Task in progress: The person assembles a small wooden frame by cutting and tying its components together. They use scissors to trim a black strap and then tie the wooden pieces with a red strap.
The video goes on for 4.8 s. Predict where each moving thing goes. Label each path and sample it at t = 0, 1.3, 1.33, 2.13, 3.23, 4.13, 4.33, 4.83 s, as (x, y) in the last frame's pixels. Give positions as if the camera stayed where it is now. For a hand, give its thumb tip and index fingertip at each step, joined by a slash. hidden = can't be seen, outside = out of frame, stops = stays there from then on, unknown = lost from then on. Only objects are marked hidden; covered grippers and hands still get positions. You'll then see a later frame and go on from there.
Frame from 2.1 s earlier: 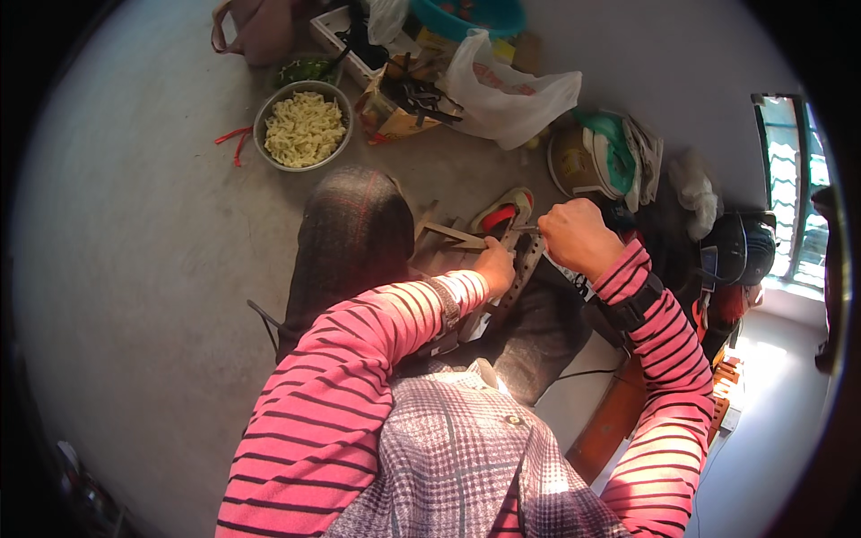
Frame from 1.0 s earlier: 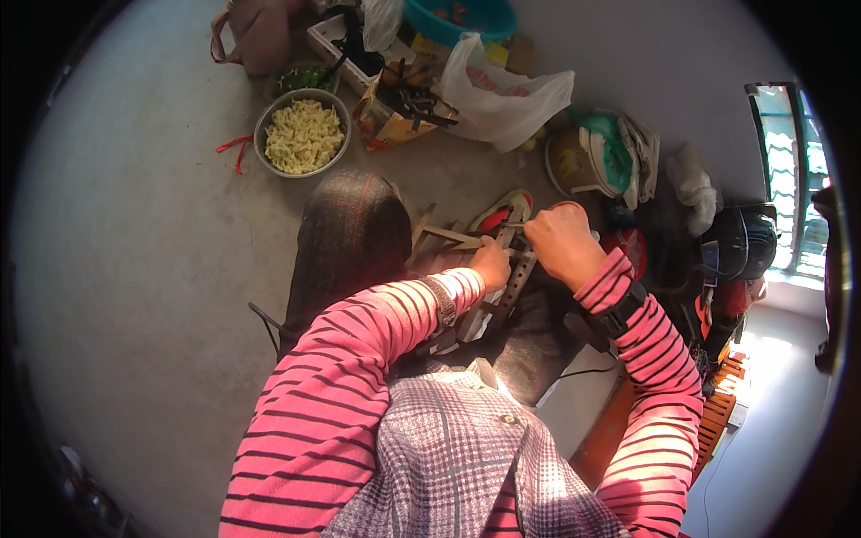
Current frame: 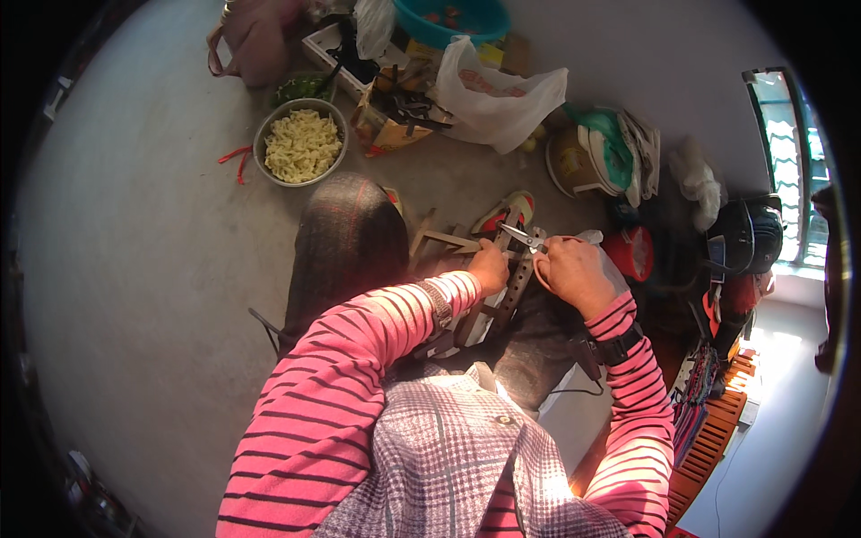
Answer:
red-handled scissors: (535, 245) (538, 220) (539, 219) hidden hidden (544, 238) stops
left hand: (506, 255)/(487, 251) (507, 260)/(487, 248) (507, 258)/(487, 249) (508, 260)/(487, 248) (508, 260)/(487, 245) (513, 264)/(493, 250) (522, 265)/(503, 252) (529, 277)/(515, 266)
right hand: (543, 256)/(555, 259) (551, 230)/(553, 231) (553, 229)/(555, 230) (530, 218)/(529, 214) (536, 221)/(536, 219) (558, 250)/(561, 252) (565, 253)/(569, 254) (563, 243)/(562, 243)

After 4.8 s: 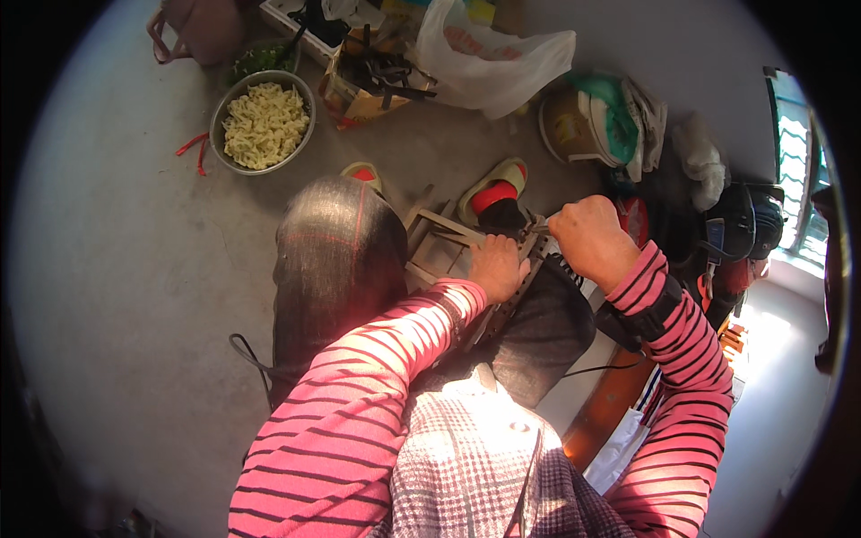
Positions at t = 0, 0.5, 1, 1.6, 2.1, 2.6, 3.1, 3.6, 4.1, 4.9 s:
red-handled scissors: (545, 226) (568, 252) (562, 244) (561, 254) (544, 238) (548, 255) (534, 269) (513, 252) (508, 243) (495, 234)
dark strap scraps: hidden hidden hidden hidden hidden hidden (516, 220) (512, 213) (495, 211) (476, 204)
left hand: (524, 263)/(508, 249) (525, 265)/(509, 250) (525, 265)/(509, 251) (523, 263)/(506, 248) (522, 262)/(505, 247) (522, 261)/(504, 247) (517, 242)/(497, 232) (509, 221)/(498, 221) (494, 211)/(492, 220) (470, 206)/(467, 210)
right hand: (567, 237)/(565, 237) (582, 270)/(587, 267) (573, 264)/(580, 262) (563, 269)/(564, 265) (542, 251)/(546, 250) (547, 268)/(559, 270) (505, 281)/(524, 285) (490, 267)/(508, 267) (493, 256)/(509, 254) (480, 255)/(503, 248)

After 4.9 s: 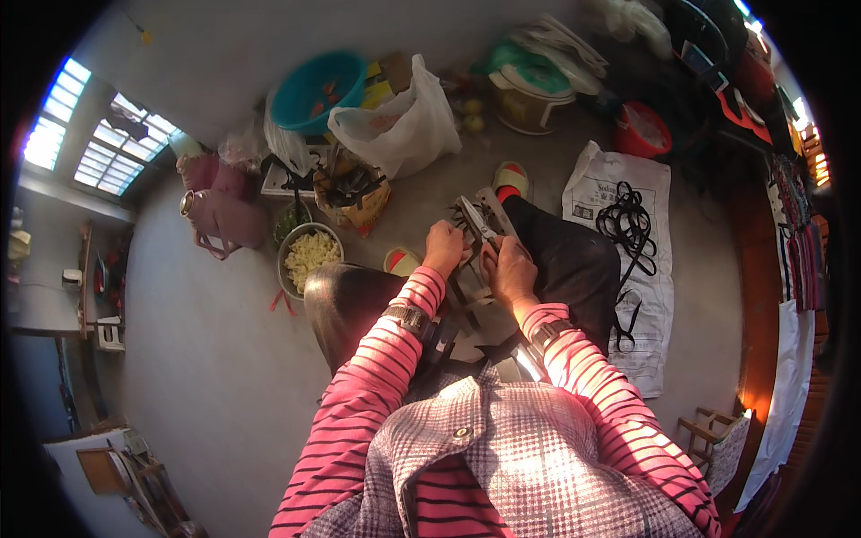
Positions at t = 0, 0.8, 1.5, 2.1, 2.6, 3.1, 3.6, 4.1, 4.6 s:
dark strap scraps: (460, 225) (452, 223) (457, 222) (424, 273) (446, 222) (458, 210) (450, 209) (452, 209) (444, 208)
left hand: (458, 229)/(460, 233) (447, 229)/(453, 229) (459, 227)/(464, 237) (419, 265)/(425, 280) (455, 219)/(452, 230) (465, 213)/(465, 219) (452, 209)/(450, 214) (448, 207)/(451, 218) (444, 204)/(448, 213)
right hand: (487, 258)/(501, 241) (487, 257)/(499, 242) (483, 246)/(497, 235) (491, 238)/(504, 229) stops

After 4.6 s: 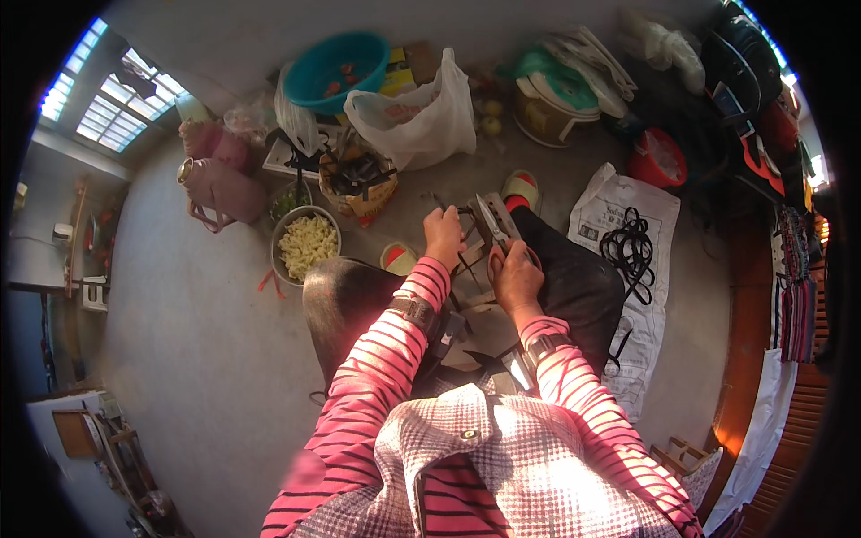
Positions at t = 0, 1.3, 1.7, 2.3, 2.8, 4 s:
dark strap scraps: (455, 213) (460, 229) (458, 247) (429, 247) (469, 213) (460, 229)
left hand: (455, 207)/(457, 217) (462, 234)/(466, 247) (455, 254)/(459, 268) (429, 209)/(424, 217) (473, 218)/(466, 214) (459, 238)/(462, 241)

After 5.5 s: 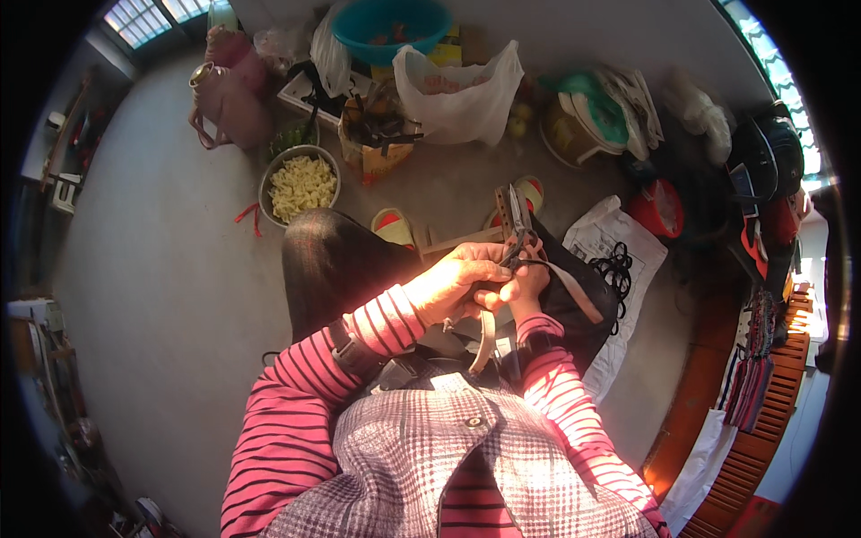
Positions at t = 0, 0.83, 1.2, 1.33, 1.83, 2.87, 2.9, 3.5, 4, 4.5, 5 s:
wooden folding stool frame: (479, 245) (474, 259) (473, 259) (473, 260) (475, 260) (478, 262) (477, 262) (474, 259) (471, 263) stops
dark strap scraps: (514, 264) (500, 308) (498, 307) (498, 305) (501, 307) (444, 191) (439, 179) (360, 113) (381, 117) hidden hidden
left hand: (510, 274)/(520, 273) (497, 317)/(496, 323) (497, 318)/(501, 325) (497, 317)/(498, 327) (497, 321)/(505, 326) (450, 197)/(458, 196) (444, 183)/(451, 183) (354, 113)/(351, 113) (457, 224)/(461, 234) (491, 263)/(478, 267) (478, 259)/(470, 264)

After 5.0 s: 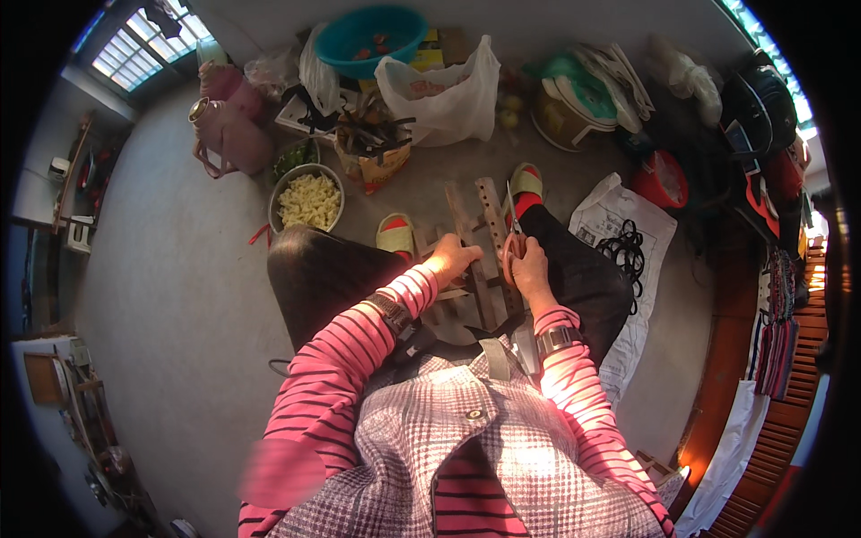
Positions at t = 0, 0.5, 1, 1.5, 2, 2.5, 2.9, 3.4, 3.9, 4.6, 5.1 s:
wooden folding stool frame: (478, 261) (479, 219) (470, 218) stops
red-handled scissors: (515, 233) (527, 206) (523, 211) (511, 211) (511, 212) (512, 227) stops
left hand: (480, 250)/(474, 256) (450, 210)/(446, 212) (437, 207)/(433, 208) (427, 215)/(422, 208) (430, 217)/(422, 209) (430, 231)/(421, 232) (437, 234)/(422, 234) (431, 236)/(420, 236) (426, 237)/(417, 236) (427, 241)/(412, 233) (423, 236)/(410, 227)
right hand: (505, 250)/(521, 247) (515, 222)/(530, 219) (510, 227)/(524, 220) (505, 229)/(518, 219) (504, 231)/(516, 222) (501, 242)/(514, 238) (503, 242)/(512, 235) (505, 240)/(516, 230) (503, 242)/(515, 232) (503, 246)/(519, 236) (505, 246)/(520, 237)

